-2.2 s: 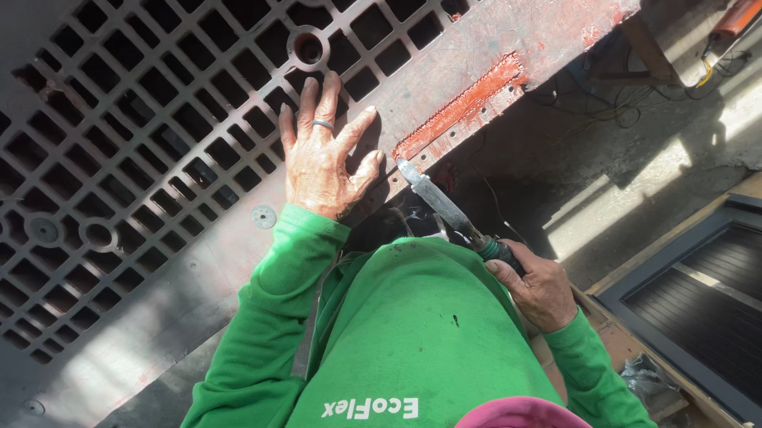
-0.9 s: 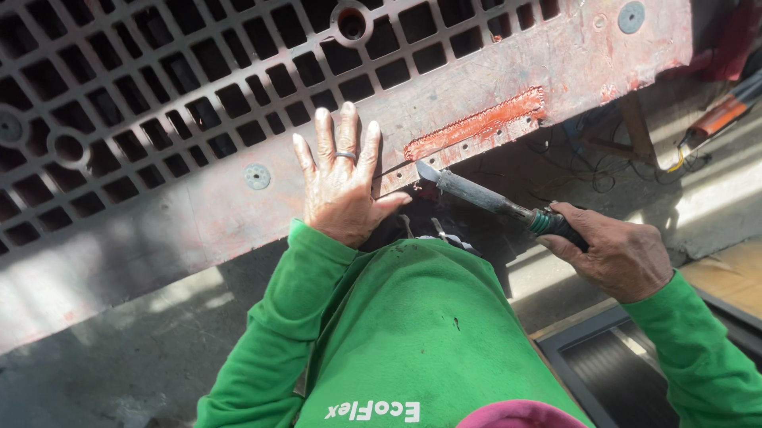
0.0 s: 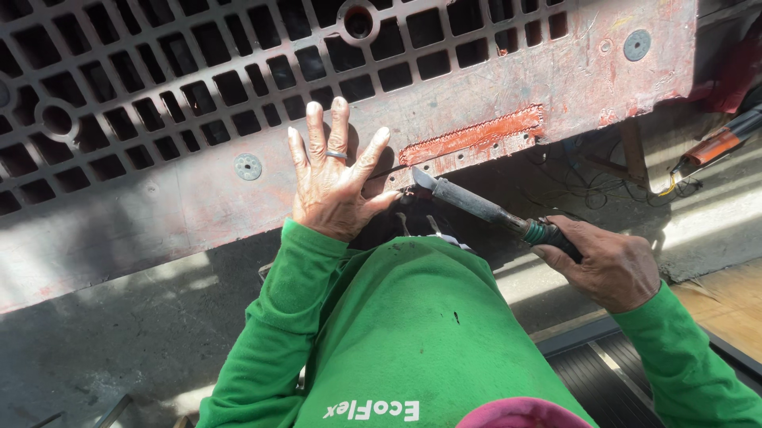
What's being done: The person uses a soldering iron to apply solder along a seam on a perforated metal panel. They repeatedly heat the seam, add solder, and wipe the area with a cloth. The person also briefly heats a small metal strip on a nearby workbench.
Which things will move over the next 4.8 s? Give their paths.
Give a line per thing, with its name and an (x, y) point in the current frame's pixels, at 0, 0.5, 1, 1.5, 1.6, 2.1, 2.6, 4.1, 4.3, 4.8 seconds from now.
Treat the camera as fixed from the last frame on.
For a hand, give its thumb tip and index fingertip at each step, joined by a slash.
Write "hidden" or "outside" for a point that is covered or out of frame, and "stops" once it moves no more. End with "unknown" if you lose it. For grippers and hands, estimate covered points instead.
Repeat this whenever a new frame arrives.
soldering iron with green and black handle: (499, 214) (493, 211) (496, 211) (493, 214) (491, 215) (484, 237) (495, 229) (517, 216) (513, 216) (512, 210)
left hand: (396, 202)/(389, 135) (394, 206)/(396, 169) (389, 210)/(395, 168) (393, 209)/(398, 167) (393, 206)/(402, 162) (418, 149)/(445, 68) (418, 171)/(452, 65) (380, 189)/(410, 176) (380, 188)/(414, 179) (382, 188)/(412, 183)
right hand: (538, 250)/(544, 218) (533, 245)/(540, 210) (536, 246)/(545, 210) (532, 254)/(542, 217) (529, 255)/(542, 218) (505, 282)/(525, 253) (520, 271)/(541, 238) (554, 261)/(563, 222) (554, 259)/(564, 221) (553, 250)/(562, 211)

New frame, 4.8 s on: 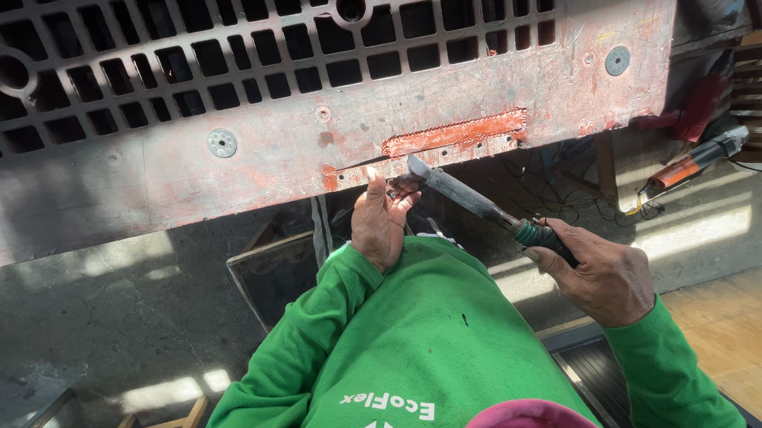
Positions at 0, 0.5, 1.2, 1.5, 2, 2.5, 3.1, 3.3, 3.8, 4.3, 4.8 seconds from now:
soldering iron with green and black handle: (495, 213) (503, 197) (514, 176) (520, 179) (529, 165) (527, 160) (529, 156) (528, 157) (523, 163) (524, 159) (531, 163)
left hand: (370, 176)/(399, 176) (373, 172)/(403, 168) (392, 176)/(404, 175) (402, 177)/(408, 179) (417, 182)/(418, 177) (418, 190)/(417, 184) (418, 191)/(423, 183) stops
right hand: (531, 255)/(542, 219) (541, 230)/(552, 194) (562, 207)/(565, 168) (568, 207)/(569, 167) (583, 188)/(575, 159) (581, 176)/(575, 150) (589, 170)/(576, 144) (585, 174)/(576, 144) (584, 184)/(572, 152) (583, 179)/(574, 148) (588, 183)/(578, 156)

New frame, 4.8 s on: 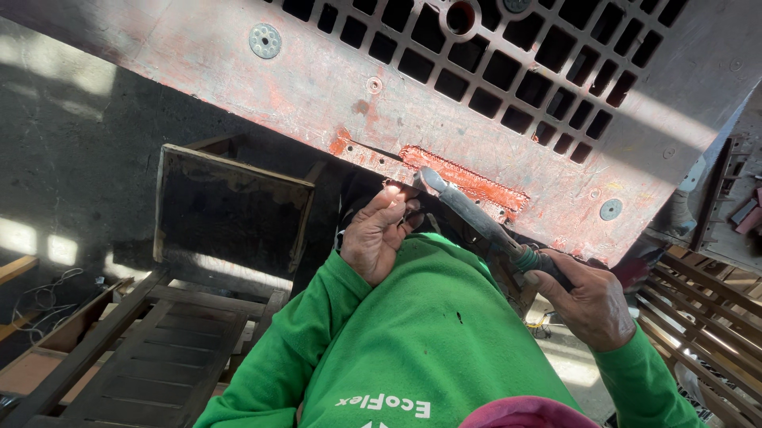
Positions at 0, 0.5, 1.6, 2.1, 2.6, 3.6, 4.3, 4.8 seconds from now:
left hand: (398, 202)/(399, 191) (402, 204)/(400, 189) (401, 214)/(395, 195) (400, 211)/(399, 196) (402, 212)/(398, 206) (403, 211)/(402, 205) (403, 211)/(403, 200) (403, 209)/(399, 208)

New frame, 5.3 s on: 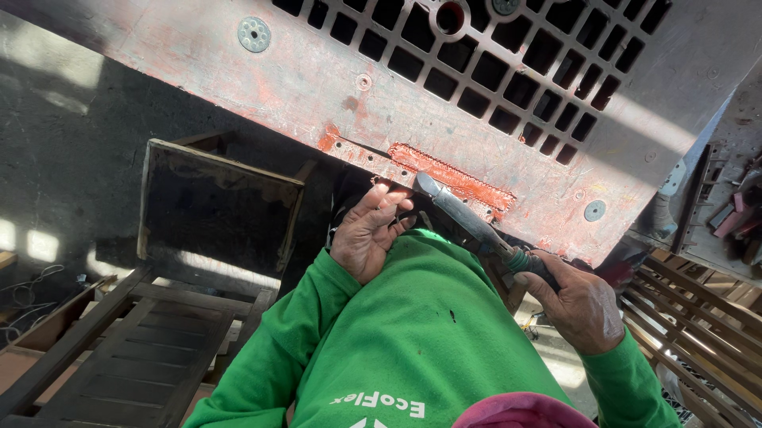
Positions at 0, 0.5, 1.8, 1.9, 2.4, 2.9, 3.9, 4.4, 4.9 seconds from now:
soldering iron with green and black handle: (489, 237) (482, 228) (485, 231) (486, 234) (486, 230) (483, 227) (475, 223) (466, 234) (448, 255)
left hand: (387, 207)/(387, 195) (387, 203)/(388, 191) (386, 203)/(397, 186) (384, 202)/(396, 184) (384, 203)/(391, 190) (378, 202)/(376, 196) (379, 192)/(384, 189) (375, 177)/(379, 178) (376, 174)/(387, 178)
right hand: (521, 280)/(529, 256) (517, 273)/(524, 249) (520, 277)/(524, 256) (519, 279)/(524, 257) (521, 277)/(525, 253) (518, 273)/(527, 244) (510, 271)/(513, 248) (494, 279)/(504, 250) (463, 308)/(473, 286)

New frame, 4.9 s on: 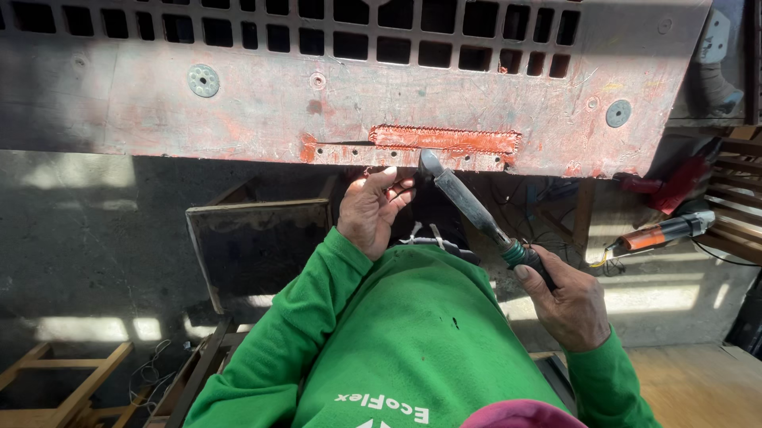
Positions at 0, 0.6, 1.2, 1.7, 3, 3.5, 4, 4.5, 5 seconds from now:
soldering iron with green and black handle: (487, 222) (486, 209) (503, 197) (479, 168) (468, 183) (482, 142) (481, 167) (480, 199) (481, 199)
left hand: (388, 169)/(400, 170) (383, 170)/(393, 167) (387, 167)/(389, 179) (372, 159)/(379, 160) (362, 160)/(364, 178) (364, 143)/(367, 142) (381, 141)/(395, 141) (354, 162)/(366, 164) (362, 164)/(373, 162)
right hand: (519, 270)/(523, 245) (525, 252)/(531, 224) (541, 233)/(550, 200) (527, 195)/(525, 174) (515, 222)/(518, 193) (521, 172)/(521, 157) unknown

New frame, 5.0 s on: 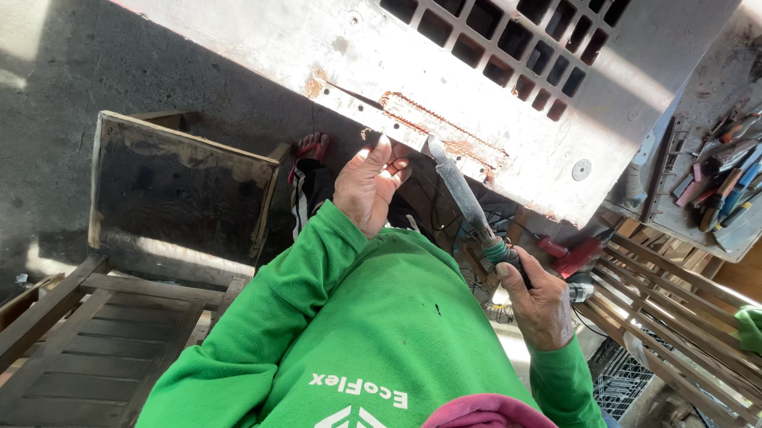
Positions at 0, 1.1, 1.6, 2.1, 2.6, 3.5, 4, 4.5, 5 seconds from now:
soldering iron with green and black handle: (476, 215) (491, 217) (506, 220) (497, 233) (488, 233) (496, 219) (501, 212) (497, 220) (487, 226)
left hand: (381, 144)/(390, 147) (393, 155)/(389, 159) (387, 152)/(391, 161) (392, 149)/(388, 167) (391, 150)/(396, 159) (386, 153)/(392, 162) (386, 155)/(388, 169) (388, 157)/(392, 162) (390, 155)/(397, 161)
right hand: (502, 269)/(509, 246) (523, 260)/(532, 230) (535, 266)/(549, 235) (524, 279)/(534, 251) (512, 281)/(523, 256) (528, 263)/(538, 234) (536, 254)/(544, 223) (529, 266)/(540, 237) (512, 272)/(530, 244)

